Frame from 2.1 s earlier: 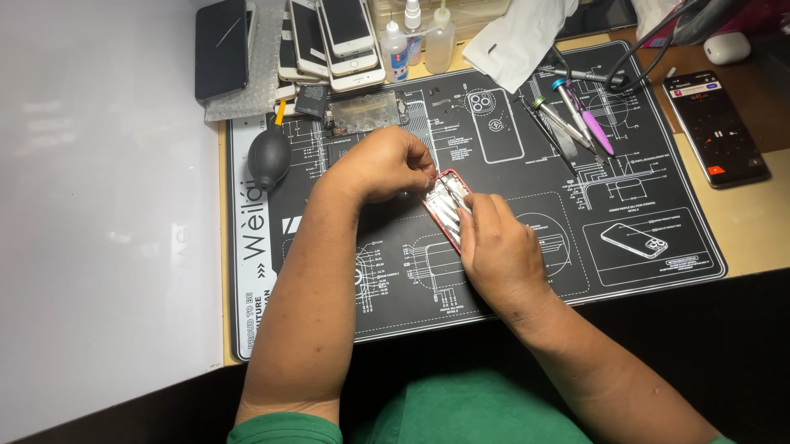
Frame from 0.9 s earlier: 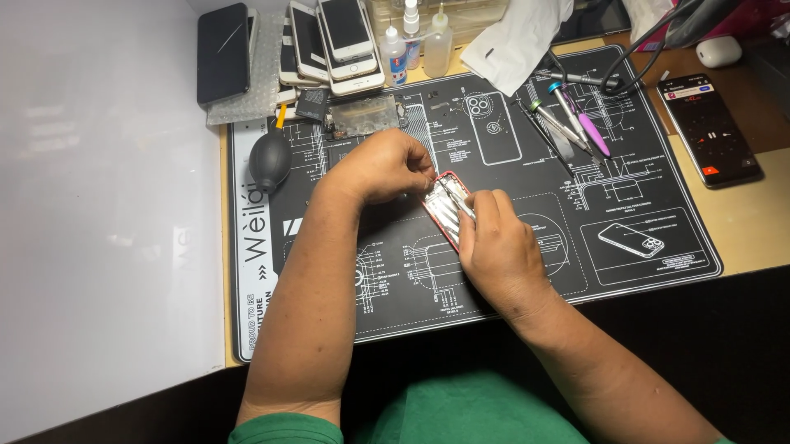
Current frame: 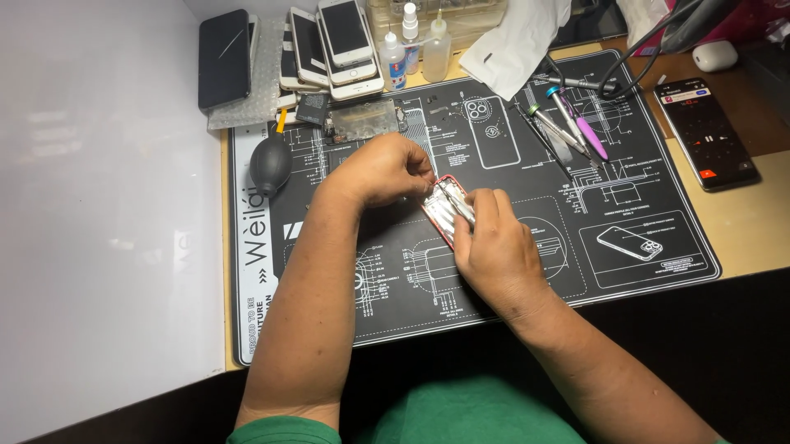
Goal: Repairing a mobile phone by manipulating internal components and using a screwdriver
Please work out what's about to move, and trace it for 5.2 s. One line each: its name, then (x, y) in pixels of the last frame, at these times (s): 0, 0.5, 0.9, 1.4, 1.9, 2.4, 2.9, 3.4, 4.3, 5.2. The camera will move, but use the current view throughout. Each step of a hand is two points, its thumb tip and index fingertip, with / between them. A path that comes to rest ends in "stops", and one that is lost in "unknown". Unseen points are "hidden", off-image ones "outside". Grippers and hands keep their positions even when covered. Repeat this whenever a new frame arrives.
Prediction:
metal tweezers: (459, 207) (459, 207) (459, 207) (458, 205) (459, 205) (466, 213) (535, 163) (530, 164) (550, 160) (531, 165)
left hand: (424, 191)/(426, 190) (424, 190)/(427, 189) (425, 191)/(425, 189) (424, 190)/(424, 189) (425, 191)/(425, 190) (423, 194)/(424, 191) (442, 160)/(440, 157) (500, 159)/(498, 136) (488, 159)/(481, 131) (480, 156)/(473, 141)
right hand: (459, 219)/(469, 205) (461, 217)/(470, 208) (458, 215)/(469, 207) (459, 213)/(471, 213) (458, 209)/(467, 208) (465, 217)/(472, 212) (534, 167)/(529, 153) (528, 166)/(521, 154) (547, 165)/(548, 154) (529, 167)/(525, 155)

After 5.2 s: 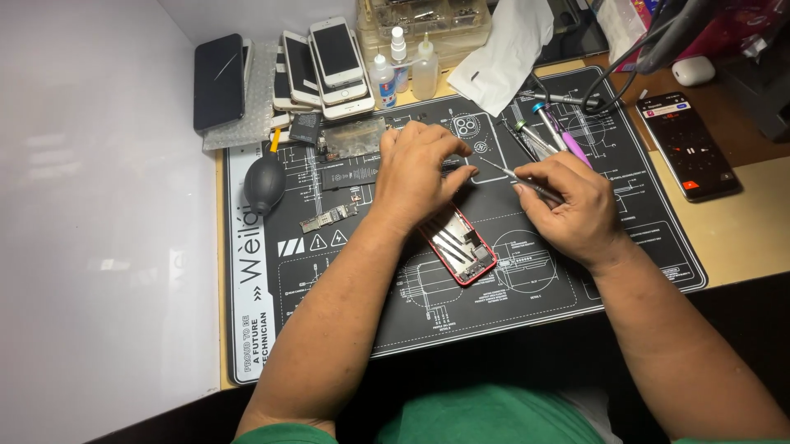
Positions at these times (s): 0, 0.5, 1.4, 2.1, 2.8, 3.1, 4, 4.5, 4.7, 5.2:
silver screwdriver with red cap: hidden hidden hidden hidden hidden hidden (509, 170) (464, 157) (466, 157) (453, 166)
left hand: (471, 172)/(464, 157) (476, 174)/(472, 161) (474, 171)/(471, 168) (472, 173)/(471, 169) (473, 175)/(472, 170) (473, 177)/(471, 167) (409, 201)/(404, 207) (407, 210)/(407, 209) stops
right hand: (519, 182)/(515, 171) (515, 188)/(509, 178) (515, 186)/(509, 177) (516, 187)/(508, 178) (516, 190)/(509, 180) (514, 190)/(507, 180) (517, 185)/(498, 147) (455, 166)/(452, 151) (452, 171)/(449, 155) (448, 181)/(461, 120)

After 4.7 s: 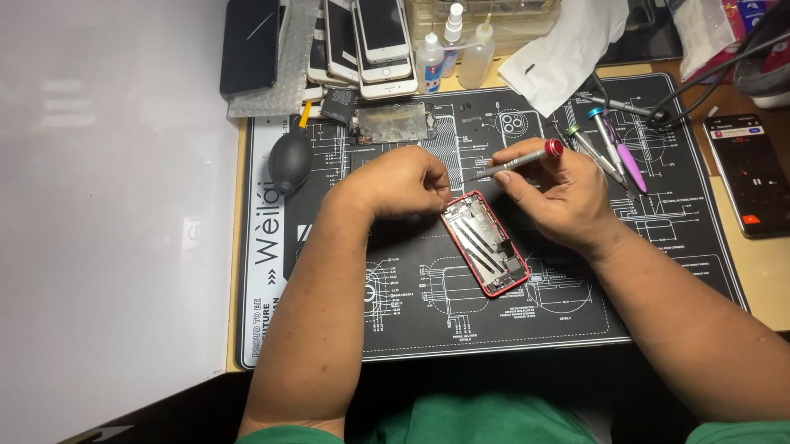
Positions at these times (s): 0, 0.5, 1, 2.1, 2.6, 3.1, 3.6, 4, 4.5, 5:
silver screwdriver with red cap: (518, 162) (504, 170) (493, 173) (476, 174) (478, 173) (482, 171) (476, 173) (488, 170) (568, 132) (596, 120)
left hand: (441, 211)/(439, 210) (446, 209)/(438, 210) (442, 208)/(435, 209) (446, 208)/(436, 208) (443, 209)/(434, 210) (441, 211)/(438, 210) (442, 211)/(439, 209) (445, 212)/(440, 210) (457, 158)/(459, 158) (453, 141)/(456, 139)
right hand: (501, 175)/(500, 157) (495, 186)/(523, 120) (488, 186)/(503, 130) (473, 179)/(464, 135) (477, 173)/(468, 132) (473, 175)/(476, 124) (464, 181)/(463, 136) (480, 183)/(491, 125) (554, 140)/(560, 131) (562, 139)/(558, 128)

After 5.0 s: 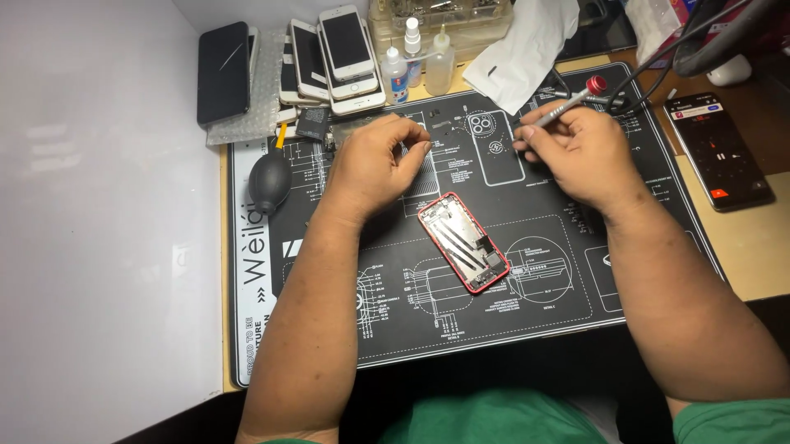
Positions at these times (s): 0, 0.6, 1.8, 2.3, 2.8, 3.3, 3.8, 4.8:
silver screwdriver with red cap: (558, 112) (527, 127) (548, 117) (527, 131) (533, 131) (531, 134) (534, 137) (535, 141)
left hand: (423, 146)/(425, 144) (426, 152)/(428, 151) (446, 168)/(453, 158) (464, 179)/(465, 168) (464, 174)/(465, 168) (464, 176)/(465, 167) (466, 179)/(466, 165) (463, 172)/(467, 163)
right hand: (529, 133)/(524, 123) (503, 138)/(498, 132) (504, 133)/(503, 137) (491, 143)/(486, 145) (496, 143)/(489, 141) (492, 149)/(486, 141) (496, 152)/(490, 143) (498, 156)/(494, 147)

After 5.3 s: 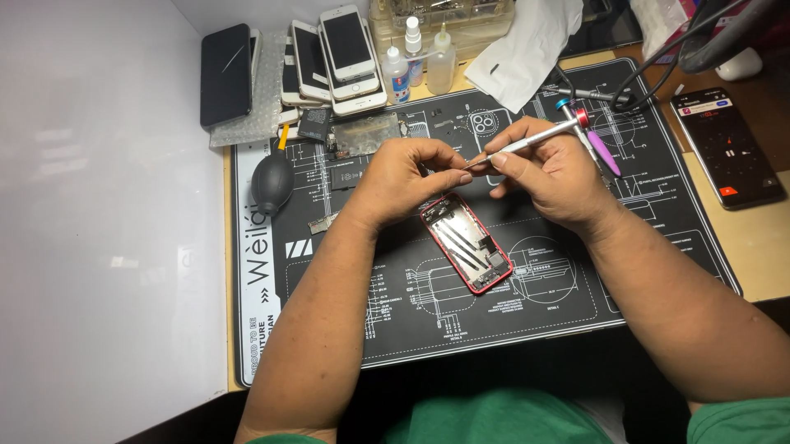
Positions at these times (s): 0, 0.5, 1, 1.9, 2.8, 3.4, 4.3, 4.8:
silver screwdriver with red cap: (531, 139) (528, 142) (508, 159) (488, 178) (489, 160) (488, 163) (491, 167) (465, 177)
left hand: (465, 180)/(466, 167) (464, 180)/(465, 168) (430, 201)/(425, 196) (430, 213)/(429, 208) (429, 212)/(429, 208) (429, 213)/(428, 208) (428, 213)/(427, 209) (434, 209)/(428, 208)
right hand: (491, 155)/(487, 147) (490, 156)/(487, 147) (477, 184)/(474, 173) (466, 202)/(466, 198) (455, 182)/(464, 189) (457, 187)/(464, 192) (464, 188)/(472, 191) (449, 199)/(453, 190)

